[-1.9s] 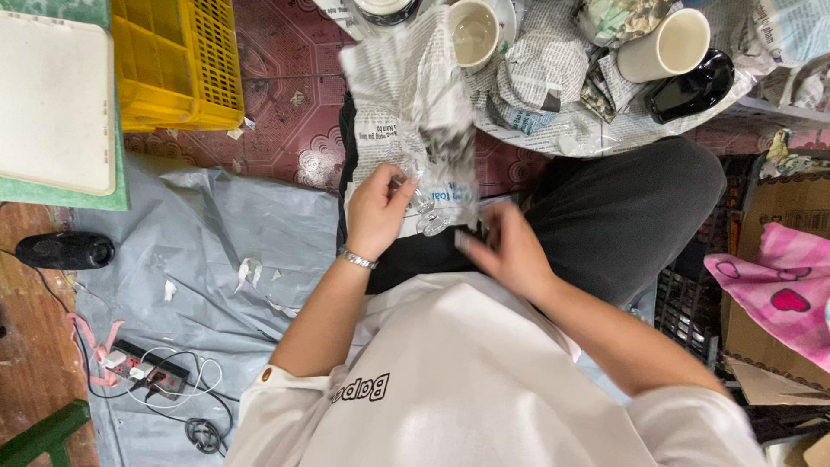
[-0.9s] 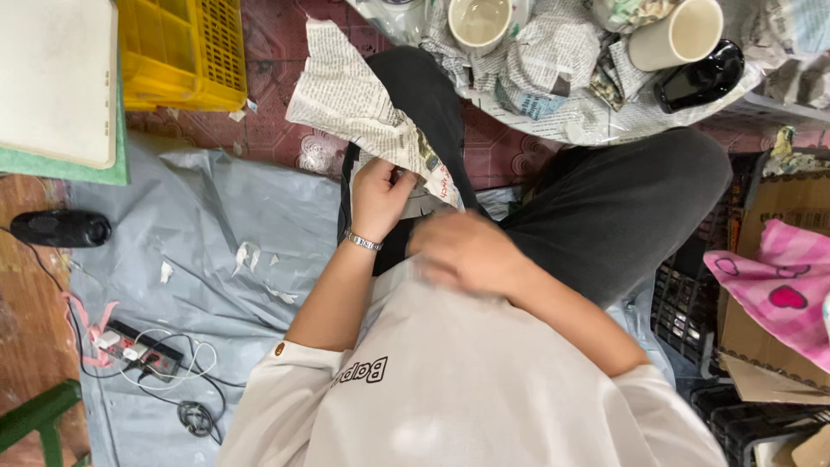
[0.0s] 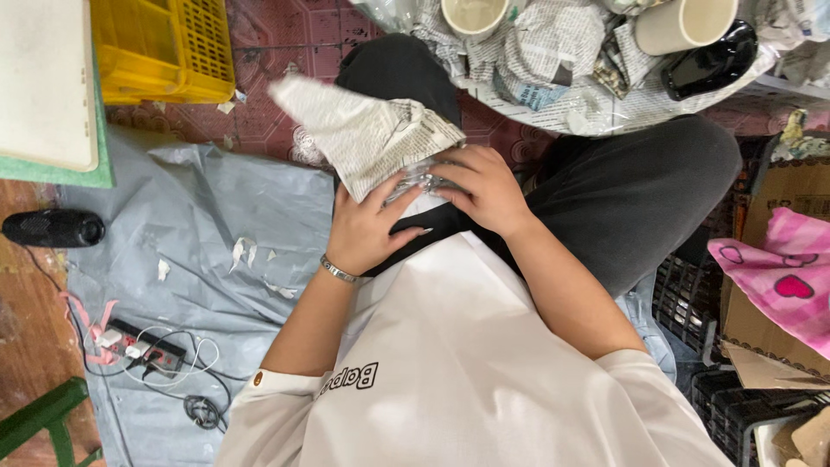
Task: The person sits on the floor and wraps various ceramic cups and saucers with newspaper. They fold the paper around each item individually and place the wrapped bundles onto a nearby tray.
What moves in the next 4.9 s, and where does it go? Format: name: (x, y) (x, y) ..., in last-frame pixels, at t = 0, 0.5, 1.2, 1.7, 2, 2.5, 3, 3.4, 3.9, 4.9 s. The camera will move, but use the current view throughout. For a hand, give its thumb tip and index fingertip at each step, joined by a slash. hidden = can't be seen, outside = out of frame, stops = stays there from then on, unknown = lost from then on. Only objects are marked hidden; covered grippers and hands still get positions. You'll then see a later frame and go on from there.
printed newspaper sheet: (383, 136) (387, 132) (379, 154) (389, 146) (395, 111) (404, 106) (400, 94) (403, 103) (400, 130) (403, 120)
left hand: (421, 234)/(422, 190) (409, 197)/(422, 174) (404, 191)/(404, 171) (421, 217)/(422, 205) (434, 221)/(438, 199) (423, 194)/(432, 167) (424, 182)/(428, 162) (420, 165)/(410, 162) (404, 177)/(399, 171) (400, 170)/(391, 150)
right hand: (437, 202)/(432, 171) (447, 190)/(440, 164) (442, 210)/(445, 167) (447, 192)/(439, 149) (446, 191)/(438, 148) (460, 172)/(451, 149) (440, 201)/(440, 173) (443, 192)/(441, 158) (442, 214)/(435, 178) (436, 198)/(438, 156)

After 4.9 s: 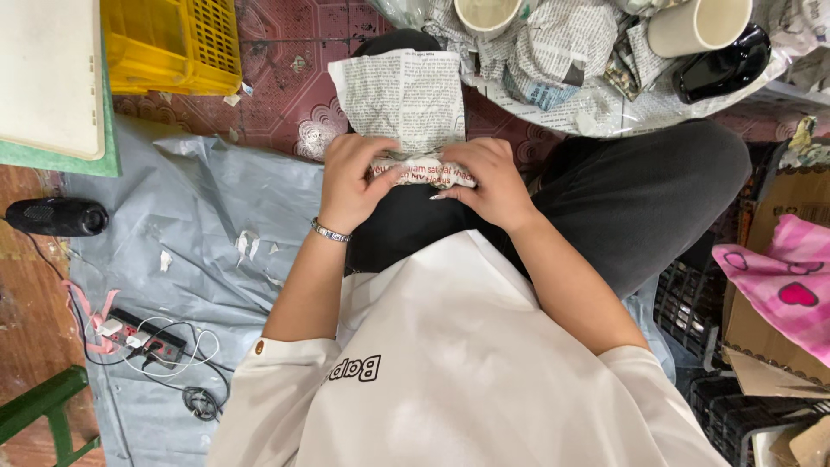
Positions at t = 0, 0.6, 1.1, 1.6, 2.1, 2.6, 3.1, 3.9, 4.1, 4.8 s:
printed newspaper sheet: (409, 119) (409, 141) (409, 129) (412, 121) (411, 121) (406, 112) (405, 108) (443, 176) (445, 176) (474, 194)
left hand: (405, 169)/(396, 149) (411, 205)/(408, 179) (402, 168)/(397, 153) (404, 163)/(396, 150) (416, 159)/(404, 137) (399, 112)/(384, 87) (353, 62)/(341, 37) (478, 178)/(455, 149) (487, 166)/(459, 149) (515, 186)/(488, 170)
right hand: (440, 197)/(442, 156) (446, 202)/(443, 163) (440, 192)/(436, 162) (448, 161)/(449, 127) (438, 161)/(424, 125) (438, 160)/(429, 109) (440, 130)/(441, 93) (503, 207)/(499, 187) (532, 197)/(502, 160) (493, 220)/(533, 164)

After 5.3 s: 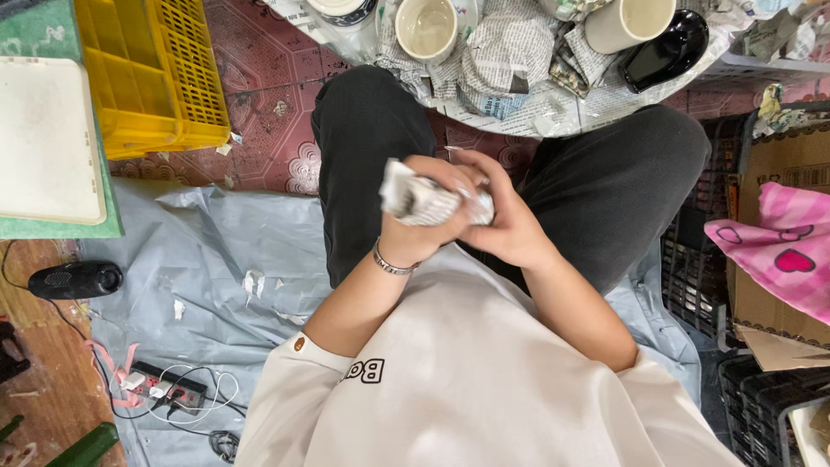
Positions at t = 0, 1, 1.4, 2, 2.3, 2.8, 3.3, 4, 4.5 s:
printed newspaper sheet: (431, 201) (412, 192) (413, 197) (409, 217) (397, 181) (416, 193) (382, 185) (388, 222) (373, 218)
left hand: (468, 208)/(446, 184) (409, 160)/(398, 147) (409, 173)/(395, 161) (456, 218)/(423, 200) (375, 153)/(358, 147) (403, 161)/(393, 155) (376, 160)/(357, 152) (428, 212)/(397, 219) (405, 211)/(387, 205)
right hand: (453, 234)/(461, 156) (452, 254)/(455, 202) (495, 240)/(470, 196) (477, 165)/(435, 182) (431, 236)/(478, 177) (484, 210)/(476, 180) (433, 194)/(416, 163) (476, 177)/(425, 193) (403, 192)/(399, 186)

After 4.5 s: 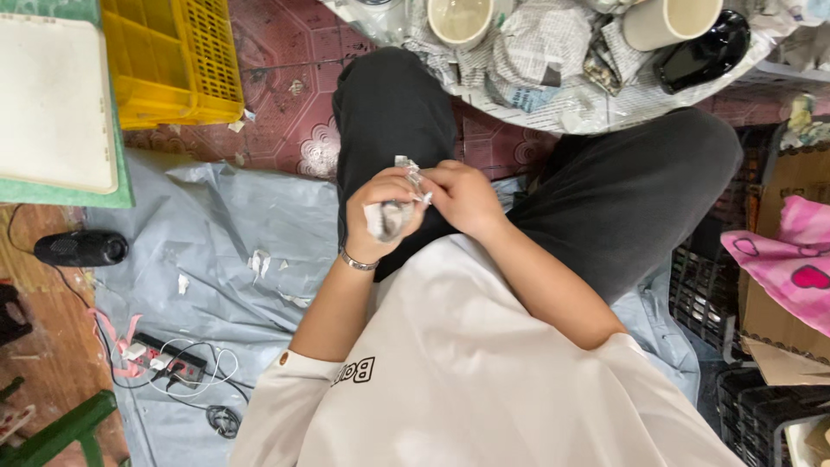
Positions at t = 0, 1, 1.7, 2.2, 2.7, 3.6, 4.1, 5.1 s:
printed newspaper sheet: (396, 205) (427, 197) (436, 201) (441, 202) (446, 199) (407, 187) (430, 179) (474, 154)
left hand: (430, 201)/(414, 192) (451, 203)/(444, 174) (455, 211)/(443, 187) (454, 206)/(445, 183) (460, 211)/(449, 184) (433, 183)/(427, 174) (443, 177)/(434, 167) (477, 171)/(451, 127)
right hand: (426, 182)/(422, 175) (419, 221)/(440, 203) (444, 233)/(433, 173) (442, 235)/(446, 202) (444, 232)/(449, 203) (399, 200)/(391, 154) (417, 182)/(422, 144) (521, 129)/(522, 140)

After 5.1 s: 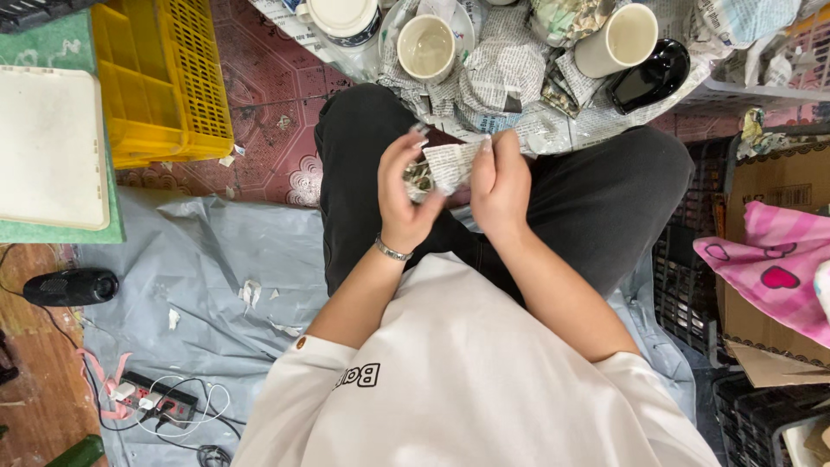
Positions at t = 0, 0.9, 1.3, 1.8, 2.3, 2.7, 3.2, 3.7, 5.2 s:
printed newspaper sheet: (444, 169) (465, 176) (489, 155) (471, 163) (456, 161) (457, 158) outside outside outside
left hand: (447, 184)/(420, 145) (417, 147)/(440, 142) (453, 140)/(447, 130) (447, 141)/(450, 128) (441, 143)/(443, 137) (440, 151)/(434, 131) (402, 119)/(426, 93) (405, 91)/(430, 70) (422, 108)/(442, 83)
right hand: (485, 143)/(488, 154) (504, 154)/(487, 169) (532, 146)/(516, 158) (479, 180)/(486, 161) (458, 185)/(467, 120) (459, 178)/(457, 134) outside outside outside

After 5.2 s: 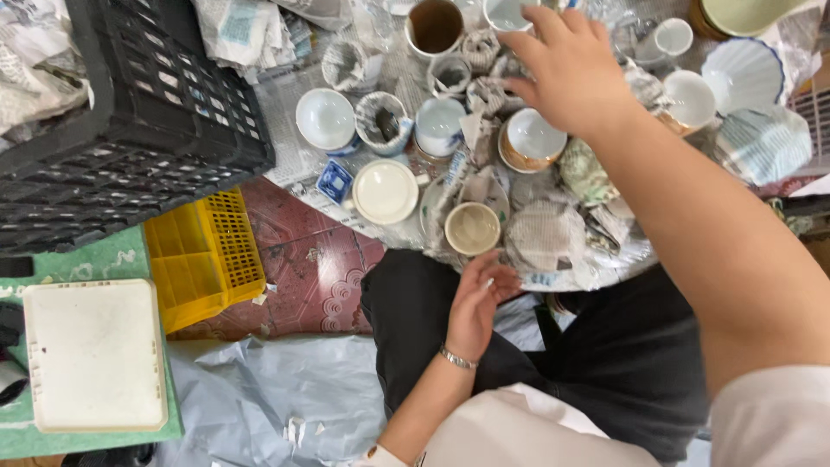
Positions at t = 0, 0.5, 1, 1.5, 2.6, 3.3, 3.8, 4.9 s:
short cream ceramic cup: (472, 230) (472, 230) (472, 230) (494, 219) (475, 240) (488, 248) stops
crumpled newspaper sheet with blue lettering: (459, 182) (459, 182) (452, 186) (440, 187) (383, 214) (351, 219) (346, 209) (416, 157)
left hand: (484, 287)/(496, 254) (459, 305)/(458, 289) (445, 265)/(425, 250) (418, 242)/(410, 247) (390, 262)/(383, 236) (356, 269)/(359, 250) (367, 263)/(364, 250) (486, 273)/(469, 234)
right hand: (514, 89)/(508, 37) (552, 314)/(550, 285) (492, 285)/(491, 258) (497, 258)/(509, 245) (468, 244)/(482, 188) (412, 223)/(423, 162) (429, 220)/(431, 203) (476, 221)/(478, 204)

